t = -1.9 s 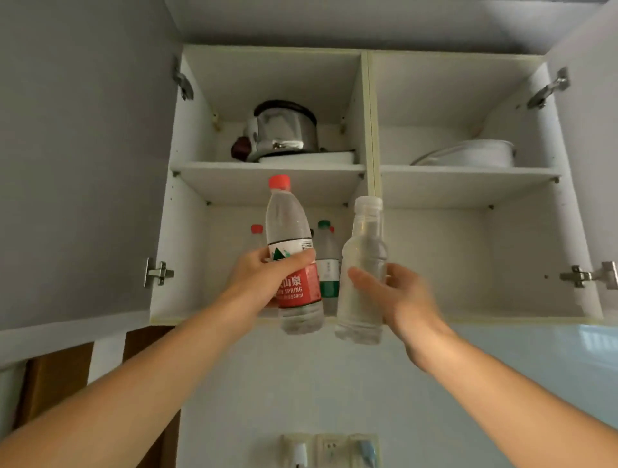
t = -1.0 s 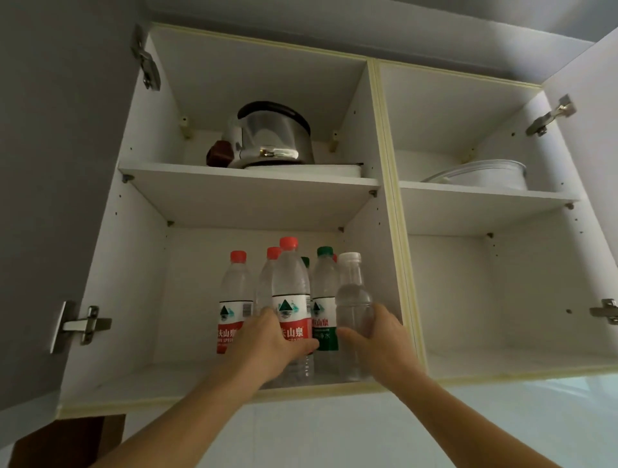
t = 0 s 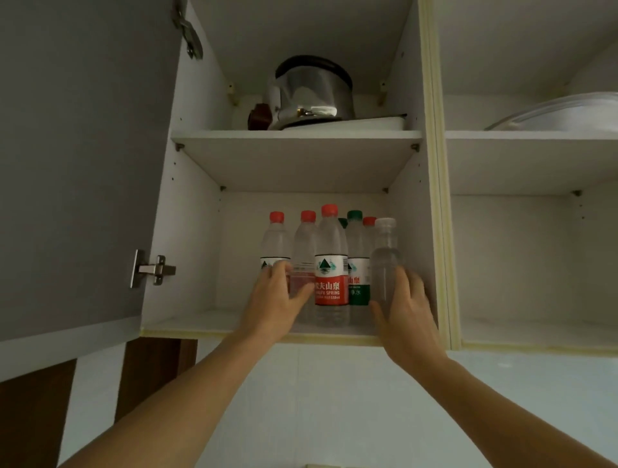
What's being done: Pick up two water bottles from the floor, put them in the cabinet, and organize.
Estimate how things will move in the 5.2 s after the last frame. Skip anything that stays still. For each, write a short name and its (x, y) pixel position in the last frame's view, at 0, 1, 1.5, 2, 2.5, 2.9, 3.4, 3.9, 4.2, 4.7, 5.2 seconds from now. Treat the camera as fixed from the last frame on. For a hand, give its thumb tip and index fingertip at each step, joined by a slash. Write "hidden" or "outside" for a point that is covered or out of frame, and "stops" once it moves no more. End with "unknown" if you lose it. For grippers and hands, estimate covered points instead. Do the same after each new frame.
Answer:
red-capped bottle with red and white label: (331, 266) (291, 262) (251, 265) (249, 266) (248, 267) (248, 267) (244, 266) stops
red-capped bottle with red and white label: (275, 262) (235, 261) (206, 262) (217, 264) stops
left hand: (312, 282)/(292, 267) (263, 281)/(250, 260) (228, 291)/(211, 272) (223, 287)/(219, 280) (220, 282)/(222, 241) (225, 282)/(227, 233) (214, 286)/(225, 239) (223, 276)/(225, 242) (238, 261)/(228, 254) (317, 244)/(296, 230) (320, 270)/(302, 237)
right hand: (369, 299)/(394, 264) (270, 295)/(302, 258) (233, 295)/(260, 270) (240, 294)/(260, 269) (240, 286)/(264, 266) (248, 299)/(252, 241) (245, 295)/(251, 239) (257, 278)/(254, 241) (258, 275)/(254, 263) (343, 280)/(346, 239) (339, 291)/(364, 237)

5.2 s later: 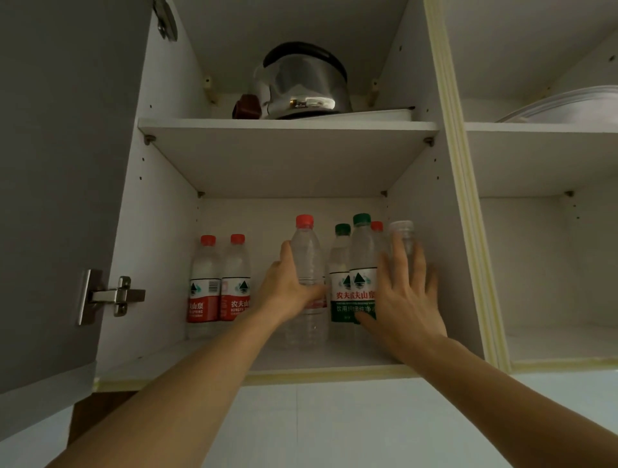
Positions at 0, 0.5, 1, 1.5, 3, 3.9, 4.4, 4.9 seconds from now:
clear white-capped bottle: (404, 270) (384, 286) (318, 290) (252, 293) (193, 289) stops
unlabelled ribbed bottle with red cap: (307, 282) (281, 283) (252, 282) (194, 283) (237, 287) (257, 287) stops
short red-capped bottle with red label: hidden (303, 285) (303, 285) (303, 285) (282, 287) stops
left hand: (327, 286)/(303, 248) (306, 285)/(277, 238) (274, 289)/(254, 243) (220, 279)/(174, 224) (255, 292)/(239, 260) (269, 300)/(247, 260) (264, 315)/(259, 246) (262, 320)/(261, 251)
right hand: (353, 309)/(380, 244) (364, 310)/(401, 252) (298, 320)/(319, 268) (239, 319)/(243, 290) (284, 313)/(301, 283) (281, 322)/(299, 278) (289, 328)/(283, 258) (295, 318)/(284, 258)

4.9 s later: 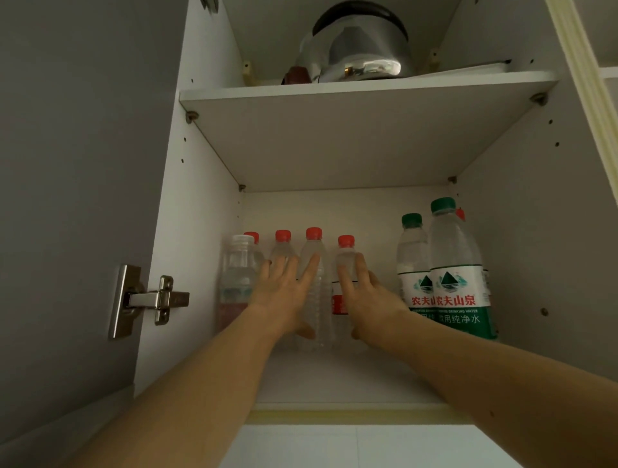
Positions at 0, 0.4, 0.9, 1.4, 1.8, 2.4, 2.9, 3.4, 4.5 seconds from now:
unlabelled ribbed bottle with red cap: (315, 290) (315, 288) (316, 288) (336, 275) stops
short red-capped bottle with red label: (346, 292) (345, 291) (348, 291) (408, 274) stops
green-capped bottle with green label: (414, 280) (414, 280) (414, 280) (414, 280) (414, 280) (418, 283) (368, 287) (283, 289) (279, 286)
red-capped bottle with red and white label: (462, 219) (462, 219) (462, 219) (462, 219) (462, 219) (462, 219) (462, 219) hidden (407, 286)
left hand: (317, 329)/(313, 248) (326, 326)/(318, 251) (327, 326)/(319, 251) (351, 254)/(323, 232) (455, 241)/(398, 239) (432, 273)/(423, 268) (382, 277)/(359, 266) (301, 283)/(270, 262) (417, 295)/(395, 235)
right hand: (356, 328)/(340, 256) (356, 313)/(339, 253) (354, 322)/(342, 253) (412, 265)/(402, 228) (444, 303)/(468, 263) (441, 311)/(476, 272) (433, 328)/(454, 280) (432, 328)/(438, 306) (435, 321)/(443, 299)

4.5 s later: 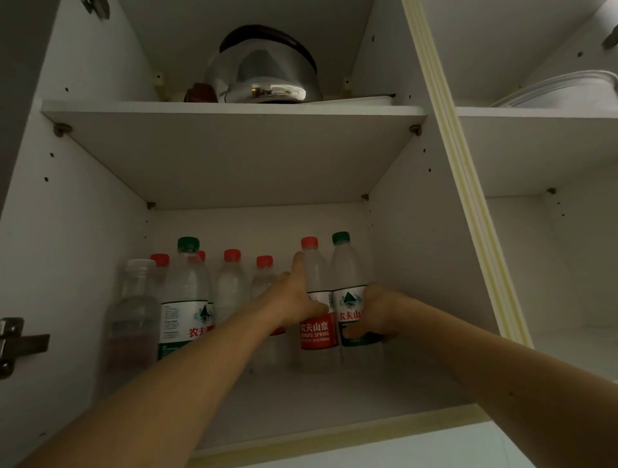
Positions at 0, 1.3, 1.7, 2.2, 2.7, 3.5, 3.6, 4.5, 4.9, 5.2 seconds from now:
green-capped bottle with green label: (185, 314) (185, 314) (185, 314) (185, 314) (211, 314) (361, 300) (368, 297) (365, 302) stops
green-capped bottle with green label: (351, 301) (332, 304) stops
red-capped bottle with red and white label: (315, 304) (301, 306) stops
left hand: (328, 311)/(309, 252) (310, 343)/(305, 264) (309, 341)/(307, 263) (256, 281)/(248, 243) (241, 342)/(217, 315) (291, 326)/(274, 275) (281, 337)/(273, 274) (280, 345)/(266, 272) stops
right hand: (343, 336)/(354, 313) (340, 340)/(328, 259) (343, 338)/(331, 261) (326, 330)/(312, 271) (297, 366)/(302, 299) (348, 348)/(375, 250) (363, 354)/(361, 247) (382, 334)/(356, 259) (371, 316)/(353, 255) (376, 324)/(355, 259)

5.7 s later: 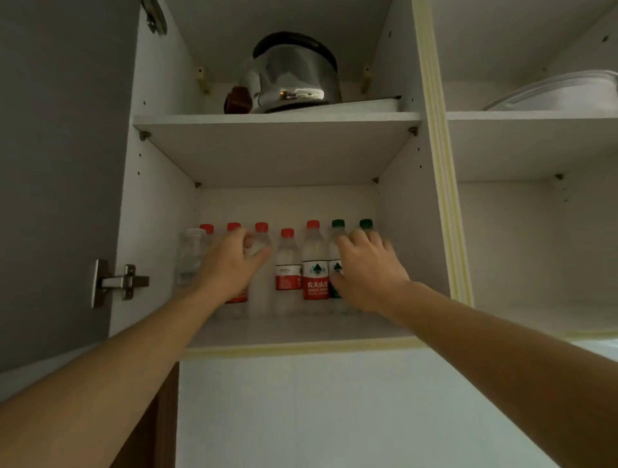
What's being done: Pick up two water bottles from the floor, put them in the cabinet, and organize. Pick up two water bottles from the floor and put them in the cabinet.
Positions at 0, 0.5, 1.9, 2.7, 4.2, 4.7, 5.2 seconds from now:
left hand: (269, 247)/(255, 233) outside/(287, 448) unknown
right hand: (334, 271)/(337, 241) outside unknown

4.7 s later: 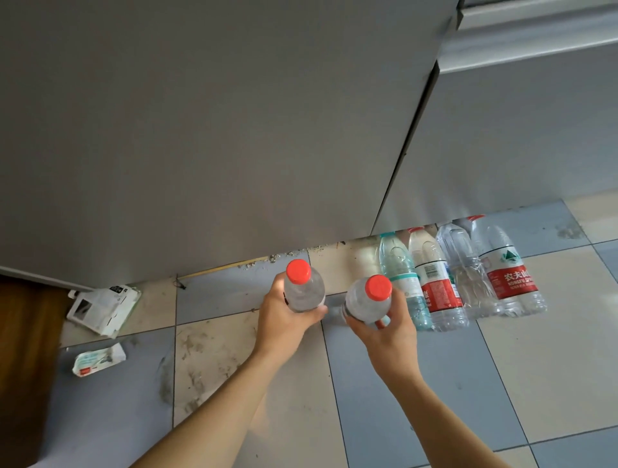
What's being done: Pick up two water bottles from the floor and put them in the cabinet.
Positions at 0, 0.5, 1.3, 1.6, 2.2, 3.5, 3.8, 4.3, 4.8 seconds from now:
red-capped bottle with landscape picture label: (303, 288) (259, 297) hidden hidden hidden hidden hidden hidden hidden
red-capped bottle with landscape picture label: (369, 300) (433, 306) hidden hidden hidden hidden hidden hidden hidden
left hand: (328, 309)/(305, 282) (342, 349)/(265, 287) unknown
right hand: (346, 315)/(369, 288) (407, 369)/(466, 270) unknown

